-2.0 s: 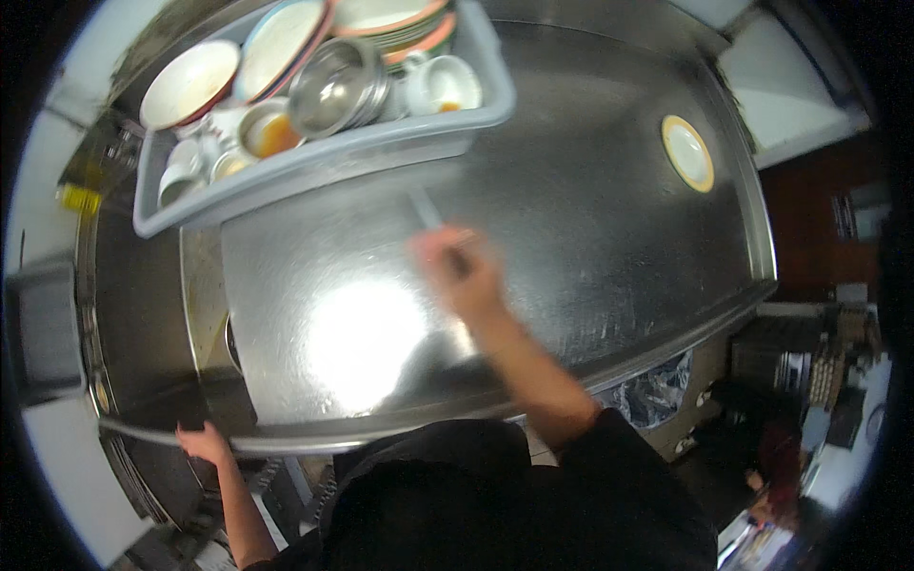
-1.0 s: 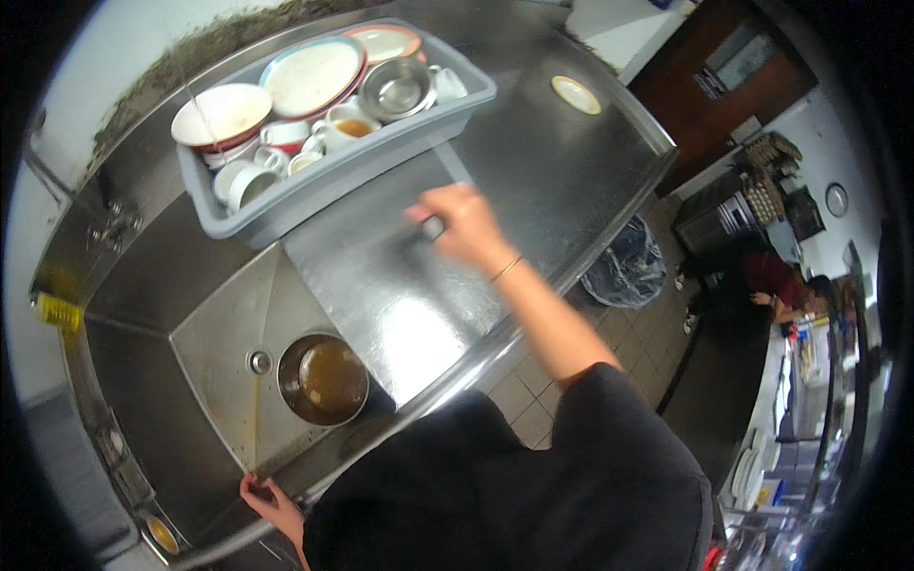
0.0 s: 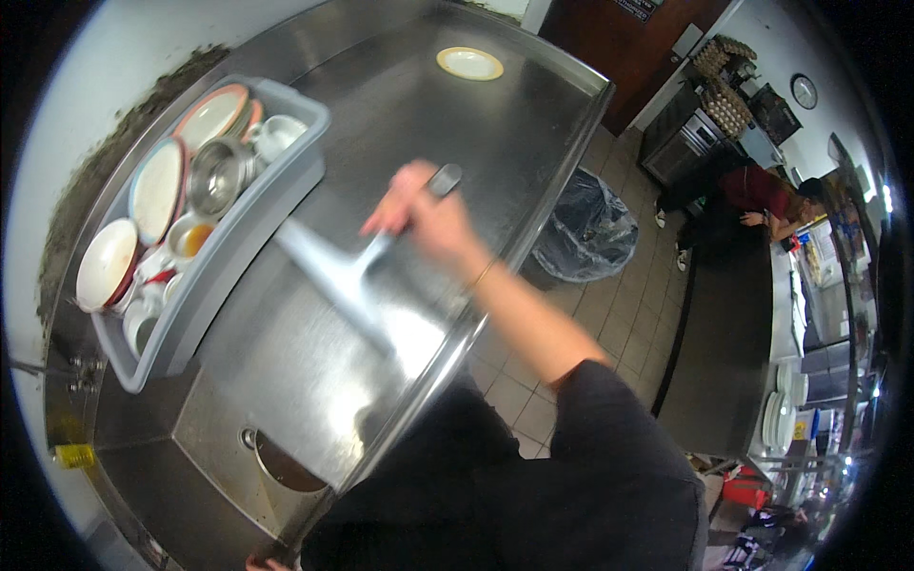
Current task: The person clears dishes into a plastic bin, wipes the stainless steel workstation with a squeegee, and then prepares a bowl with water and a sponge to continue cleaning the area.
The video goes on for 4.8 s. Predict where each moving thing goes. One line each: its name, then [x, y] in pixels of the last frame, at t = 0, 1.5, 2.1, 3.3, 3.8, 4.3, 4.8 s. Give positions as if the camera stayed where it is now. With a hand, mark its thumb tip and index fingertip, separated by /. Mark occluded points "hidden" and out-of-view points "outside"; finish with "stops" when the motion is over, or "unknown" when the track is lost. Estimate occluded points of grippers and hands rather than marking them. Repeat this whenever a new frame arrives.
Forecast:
white squeegee with black handle: [354, 271] [259, 423] [301, 371] [66, 233] [67, 388] [84, 425] hidden
left hand: [268, 554]/[252, 559] [290, 533]/[277, 530] [310, 517]/[304, 519] [334, 496]/[324, 497] [286, 558]/[272, 559] outside outside
right hand: [392, 184]/[392, 215] [230, 382]/[229, 384] [267, 259]/[275, 301] [107, 206]/[100, 209] [99, 401]/[87, 396] [50, 436]/[40, 409] unknown

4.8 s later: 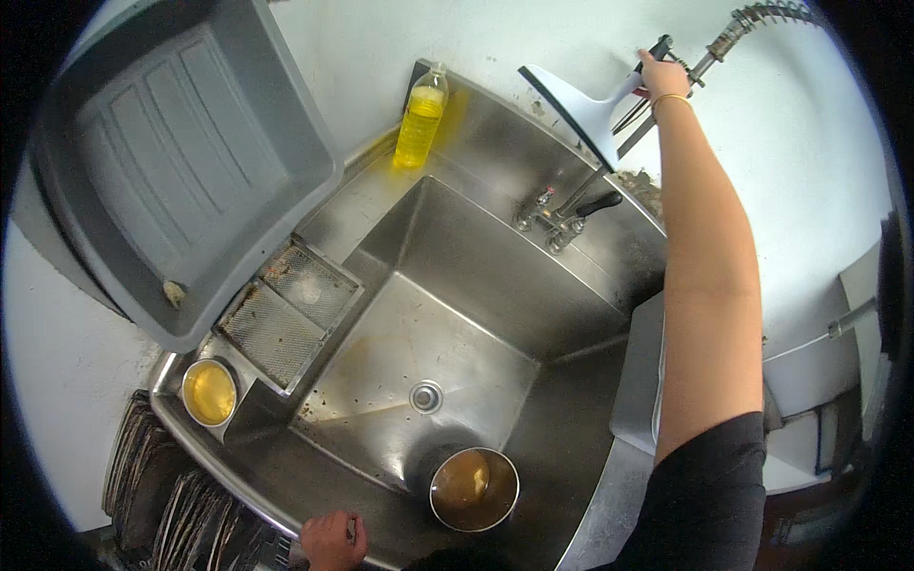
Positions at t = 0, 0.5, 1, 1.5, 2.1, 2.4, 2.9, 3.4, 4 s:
bottle of yellow dish soap: [421, 121] [421, 121] [417, 135] [416, 153] [482, 505] [483, 507] [471, 455] [211, 331] [210, 346]
rectangular metal mesh strainer: [288, 313] [288, 313] [288, 313] [288, 313] [303, 282] [390, 194] [409, 172] stops
left hand: [358, 524]/[350, 518] [374, 549]/[363, 553] [374, 548]/[364, 540] [381, 553]/[375, 539] [312, 344]/[315, 333] [393, 232]/[395, 224] [420, 242]/[393, 231] [304, 471]/[292, 464] [223, 372]/[252, 371]
right hand: [638, 50]/[649, 70] [466, 91]/[507, 71] [423, 99]/[443, 93] [428, 144]/[452, 125] [477, 516]/[506, 483] [471, 523]/[505, 490] [458, 478]/[491, 431] [207, 341]/[224, 270] [493, 514]/[494, 502]

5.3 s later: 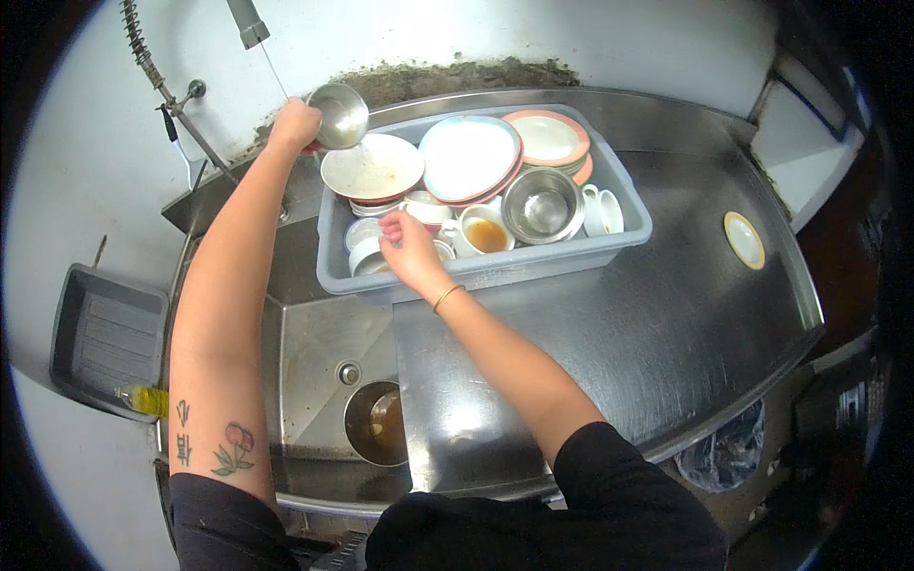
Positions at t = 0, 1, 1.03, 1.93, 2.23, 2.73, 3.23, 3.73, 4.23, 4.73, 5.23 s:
steel stock pot: [378, 423] [378, 423] [378, 423] [378, 423] [378, 423] [388, 413] [351, 407] [284, 428] [256, 554] outside [461, 554]
left hand: [312, 118]/[310, 118] [322, 107]/[343, 113] [332, 100]/[348, 110] [269, 451]/[265, 442] [228, 463]/[230, 464] [223, 467]/[230, 474] [222, 467]/[229, 473] [234, 467]/[238, 464] outside outside outside
right hand: [381, 238]/[384, 222] [312, 110]/[322, 112] [316, 116]/[323, 115] [435, 379]/[451, 347] [397, 444]/[397, 433] [415, 453]/[415, 449] [362, 408]/[359, 405] [270, 396]/[272, 389] outside outside outside

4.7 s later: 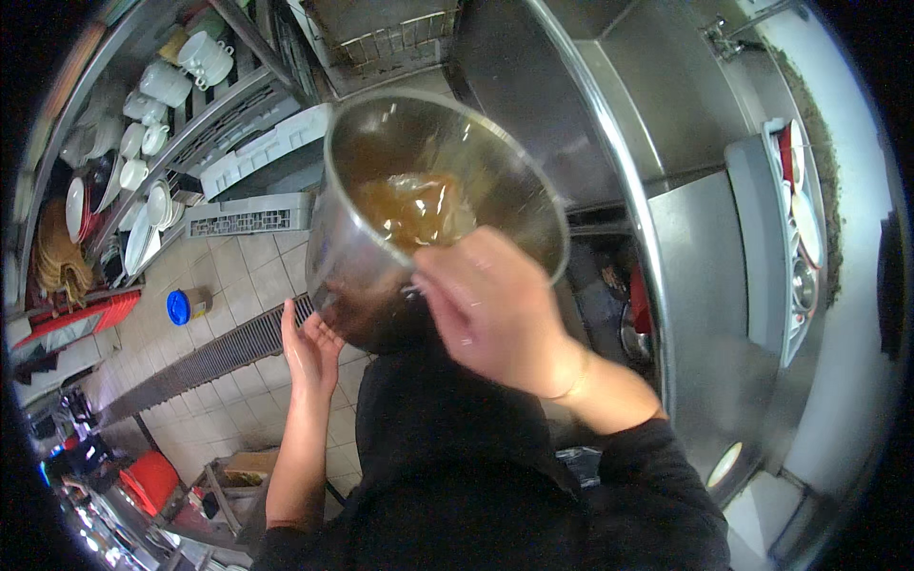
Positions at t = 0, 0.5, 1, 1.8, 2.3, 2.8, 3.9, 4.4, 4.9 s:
steel stock pot: [428, 214] [413, 272] [416, 273] [422, 270] [428, 264] [444, 255] [592, 159] [677, 80] [591, 151]
left hand: [287, 304]/[336, 305] [341, 286]/[359, 302] [357, 278]/[368, 291] [372, 272]/[380, 287] [384, 259]/[392, 277] [409, 249]/[412, 268] [291, 294]/[307, 311] [330, 284]/[334, 302] [298, 428]/[325, 437]
right hand: [433, 285]/[428, 264] [403, 291]/[404, 283] [426, 277]/[428, 273] [446, 267]/[448, 265] [459, 258]/[460, 260] [478, 246]/[475, 248] [758, 187]/[743, 182] [709, 78]/[709, 80] [608, 140]/[609, 139]

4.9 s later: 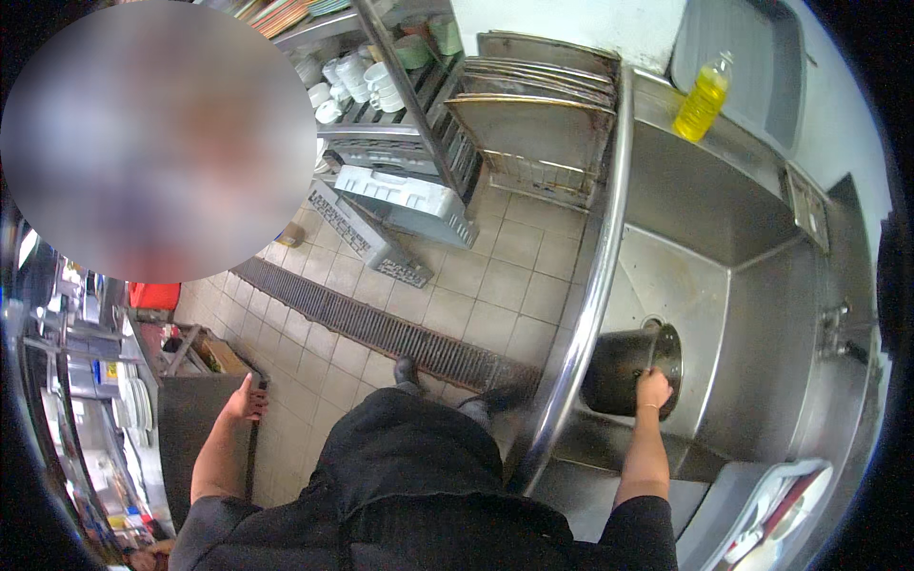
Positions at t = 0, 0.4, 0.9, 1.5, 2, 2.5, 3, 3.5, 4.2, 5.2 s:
steel stock pot: [628, 371] [613, 369] [605, 375] stops
large steel basin: hidden hidden hidden hidden [519, 561] [519, 561] [519, 561] [519, 555] outside [591, 553]
left hand: [251, 372]/[264, 393] [327, 267]/[362, 290] [716, 243]/[711, 248] unknown
right hand: [646, 372]/[650, 370] [569, 380]/[575, 378] [839, 474]/[838, 464] [590, 568]/[581, 568] [395, 479]/[398, 473] [518, 521]/[516, 514] [530, 530]/[531, 520] [519, 538]/[522, 535] outside [525, 500]/[534, 504]

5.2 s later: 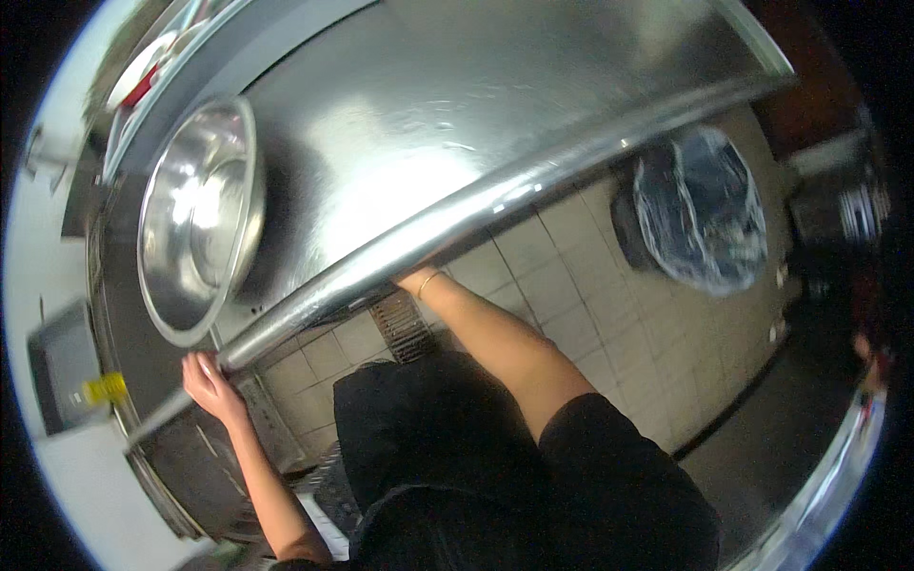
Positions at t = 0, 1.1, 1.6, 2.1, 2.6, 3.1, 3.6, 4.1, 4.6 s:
dark plastic biscuit tub: [352, 242] [352, 242] [408, 303] [539, 131] [362, 86] [388, 102] [378, 109] stops
yellow sponges: hidden [322, 244] [397, 325] [386, 290] [371, 233] [349, 135] [317, 105] [211, 218] [187, 245]
left hand: [202, 354]/[207, 359] [197, 371]/[199, 354] [187, 356]/[187, 342] [198, 335]/[198, 325] [197, 362]/[188, 347] [245, 361]/[240, 349] [240, 382]/[238, 377] [227, 334]/[206, 337] [268, 243]/[261, 230]
right hand: [375, 251]/[376, 234] [373, 231]/[360, 216] [454, 316]/[447, 315] [728, 320]/[804, 286] [415, 109]/[401, 64] [429, 196]/[428, 164] [317, 124]/[281, 76] [174, 134]/[191, 102] [403, 135]/[401, 121]

